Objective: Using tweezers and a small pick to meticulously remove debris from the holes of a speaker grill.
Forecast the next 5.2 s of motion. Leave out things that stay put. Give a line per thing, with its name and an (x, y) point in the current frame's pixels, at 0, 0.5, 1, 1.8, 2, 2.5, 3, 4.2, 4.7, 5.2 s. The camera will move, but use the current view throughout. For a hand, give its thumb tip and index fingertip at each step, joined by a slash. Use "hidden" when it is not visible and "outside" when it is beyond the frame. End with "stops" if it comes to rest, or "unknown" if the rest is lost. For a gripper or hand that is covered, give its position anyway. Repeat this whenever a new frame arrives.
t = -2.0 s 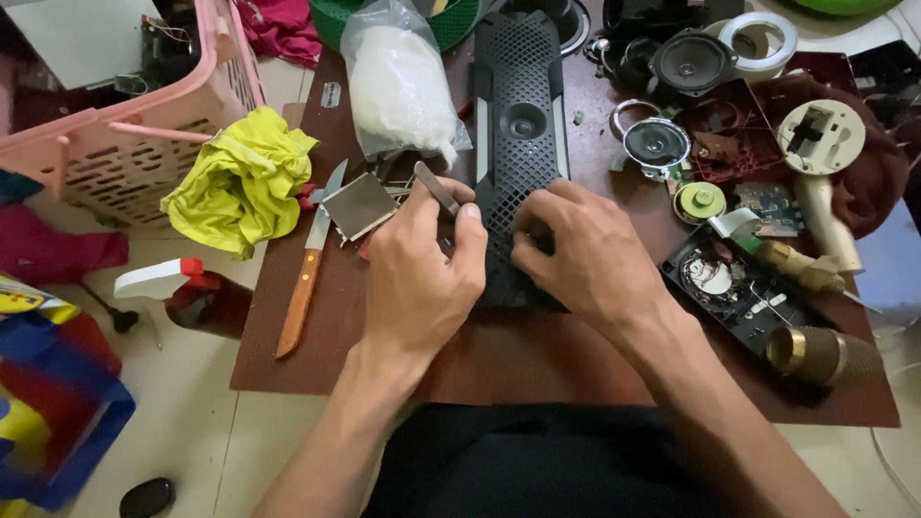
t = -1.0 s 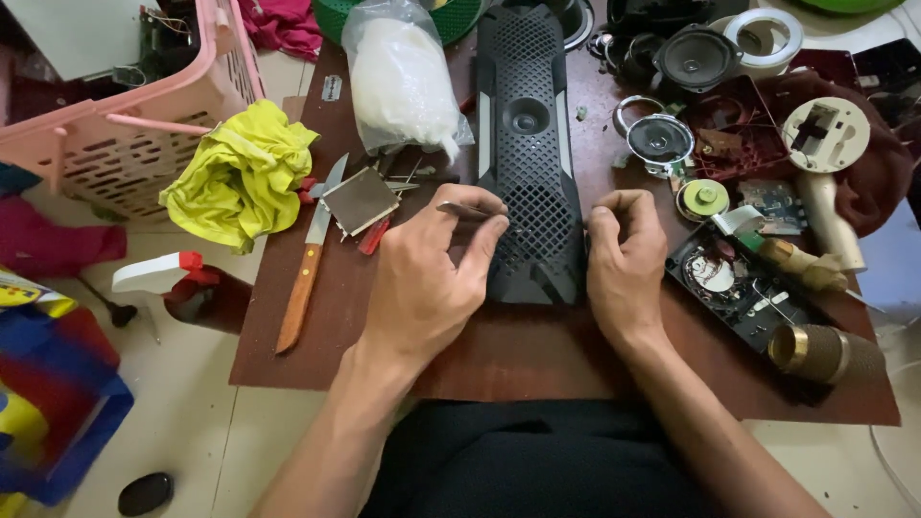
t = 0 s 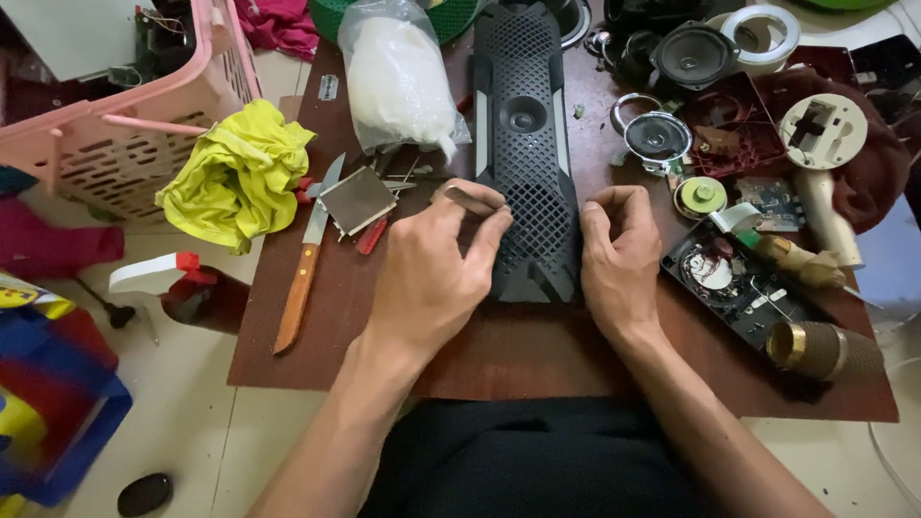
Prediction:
flat steel tweezers: (472, 201) (474, 189) (494, 188) (515, 191) (498, 187) (466, 174) (383, 175) (596, 190) stops
square metal-framed plate: (357, 200) (357, 200) (357, 200) (357, 200) (357, 200) (357, 200) (357, 200) (406, 223) (421, 232) (421, 232)
blue-handled tool: hidden hidden hidden hidden hidden hidden (449, 224) (442, 242) (473, 322) (473, 322)
left hand: (506, 213)/(501, 214) (502, 206)/(502, 197) (515, 208)/(511, 198) (520, 217)/(519, 207) (510, 211)/(503, 201) (490, 194)/(487, 182) (441, 187)/(424, 196) (425, 245)/(415, 226) (373, 229)/(360, 217) (407, 229)/(410, 225)
right hand: (593, 203)/(594, 200) (592, 203)/(596, 198) (590, 203)/(596, 200) (590, 200)/(596, 197) (591, 201)/(597, 195) (592, 200)/(598, 195) (557, 206)/(573, 185) (622, 205)/(623, 191) (619, 205)/(618, 192) (618, 203)/(612, 192)

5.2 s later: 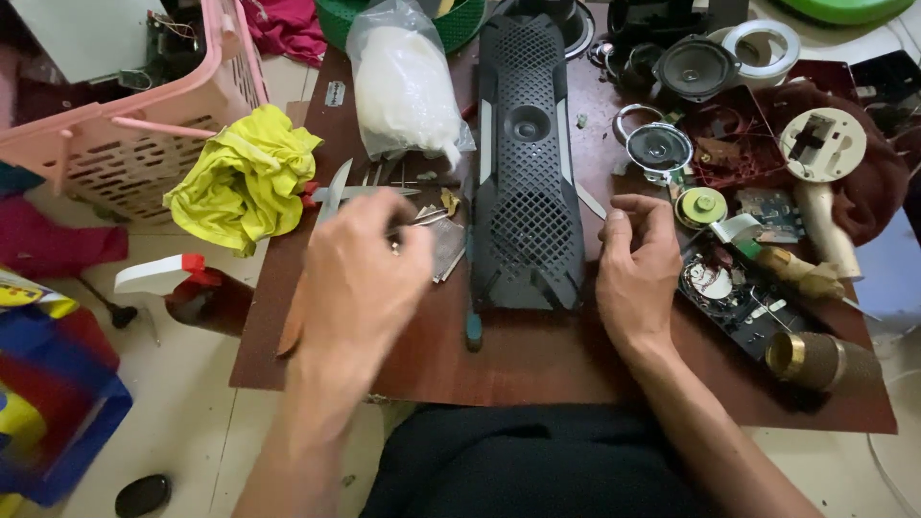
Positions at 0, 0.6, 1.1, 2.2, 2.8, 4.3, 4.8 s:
flat steel tweezers: (594, 204) (594, 204) (595, 206) (594, 205) (594, 207) (486, 218) (470, 208)
thin pointed tweezers: (417, 220) (490, 242) (494, 247) (481, 249) (495, 246) (398, 215) (380, 234)
left hand: (412, 234)/(415, 230) (503, 246)/(499, 238) (508, 250)/(503, 249) (498, 247)/(503, 247) (498, 250)/(503, 247) (395, 226)/(393, 219) (511, 209)/(509, 227)
right hand: (620, 212)/(614, 201) (620, 214)/(615, 202) (620, 215)/(616, 203) (618, 213)/(618, 200) (619, 215)/(618, 201) (498, 253)/(504, 217) (528, 236)/(526, 223)

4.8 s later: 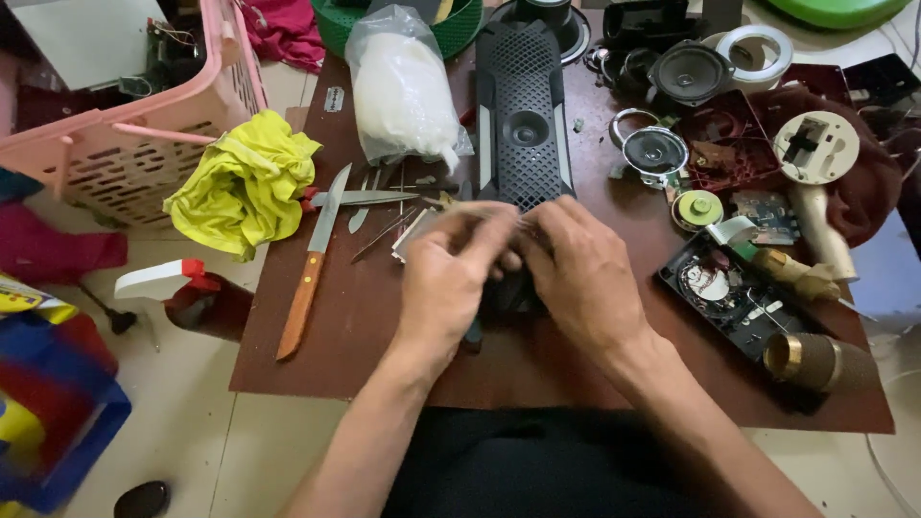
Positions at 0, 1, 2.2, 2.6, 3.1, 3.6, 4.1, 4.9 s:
flat steel tweezers: (468, 211) (449, 218) (453, 221) (446, 222) (494, 233) (461, 215) (440, 216) (442, 209)
left hand: (508, 212)/(507, 229) (498, 223)/(475, 203) (507, 226)/(491, 213) (487, 211)/(483, 216) (517, 228)/(511, 235) (498, 216)/(493, 217) (485, 211)/(479, 217) (486, 205)/(486, 215)
right hand: (526, 238)/(523, 226) (537, 226)/(535, 211) (528, 233)/(530, 215) (531, 242)/(574, 181) (507, 282)/(561, 185) stops

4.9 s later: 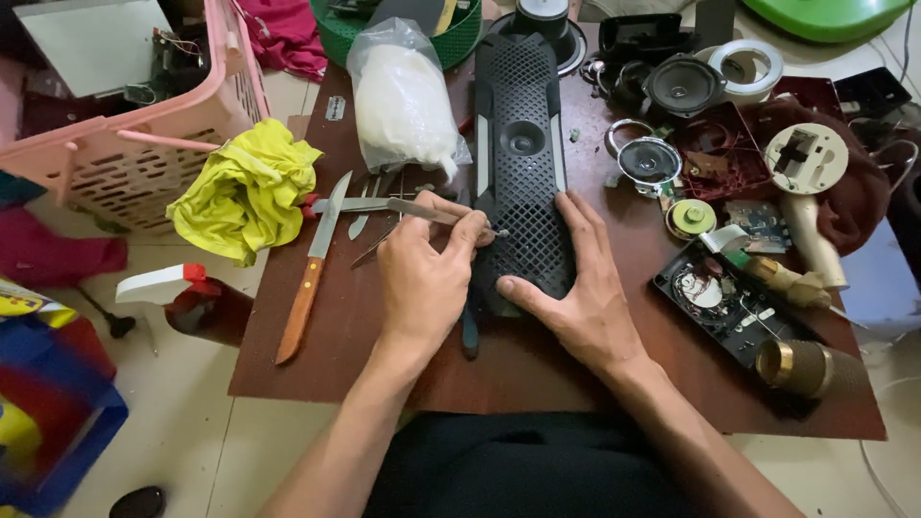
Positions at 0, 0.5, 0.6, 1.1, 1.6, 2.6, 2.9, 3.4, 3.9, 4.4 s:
flat steel tweezers: (440, 216) (444, 228) (444, 227) (446, 228) (477, 241) (441, 235) (449, 234) (465, 234) (469, 205) (446, 201)
left hand: (484, 213)/(484, 223) (491, 225)/(488, 228) (492, 224)/(490, 227) (495, 223)/(492, 224) (508, 233)/(504, 237) (489, 227)/(479, 227) (497, 233)/(484, 229) (500, 223)/(494, 229) (500, 213)/(491, 213) (489, 204)/(484, 208)
right hand: (498, 289)/(558, 191) (517, 249)/(523, 228) (519, 244)/(523, 232) (522, 243)/(523, 234) (520, 264)/(566, 195) (515, 250)/(520, 240) (517, 249)/(521, 238) (515, 259)/(555, 202) stops

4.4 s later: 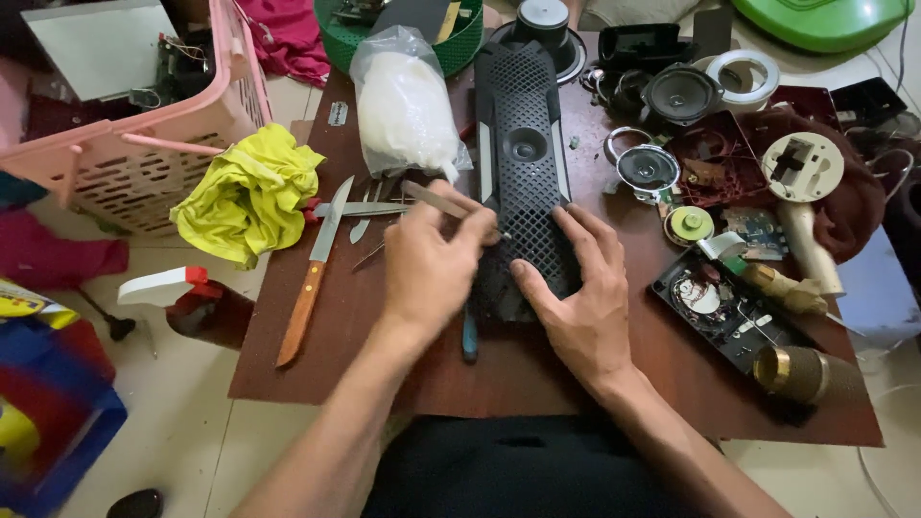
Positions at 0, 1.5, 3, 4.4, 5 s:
flat steel tweezers: (446, 206) (471, 219) (448, 199) (496, 199) (505, 194)
left hand: (488, 209)/(484, 213) (505, 219)/(499, 225) (491, 200)/(484, 206) (523, 205)/(513, 206) (529, 201)/(520, 204)

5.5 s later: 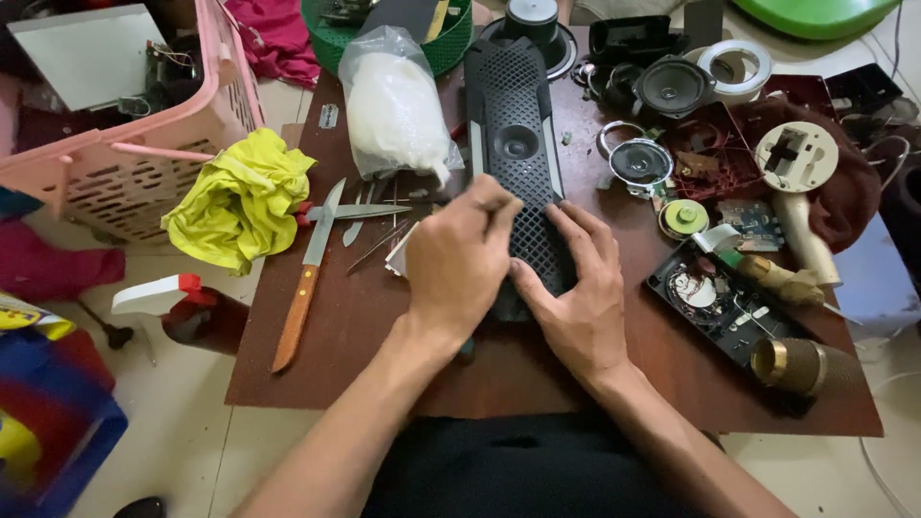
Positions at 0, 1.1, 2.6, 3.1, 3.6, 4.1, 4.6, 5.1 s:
flat steel tweezers: (497, 206) (471, 197) (449, 192) (467, 187) (467, 212) (467, 211) (467, 215) (467, 205)
left hand: (517, 205)/(510, 209) (511, 202)/(504, 201) (495, 194)/(493, 201) (502, 195)/(499, 200) (513, 220)/(509, 217) (508, 213)/(505, 212) (513, 222)/(505, 219) (506, 212)/(497, 213)
right hand: (509, 266)/(548, 206) (508, 266)/(547, 206) (508, 265)/(547, 206) (508, 264)/(547, 205) (529, 252)/(531, 236) (528, 252)/(544, 247) (527, 252)/(545, 251) (513, 265)/(574, 197)

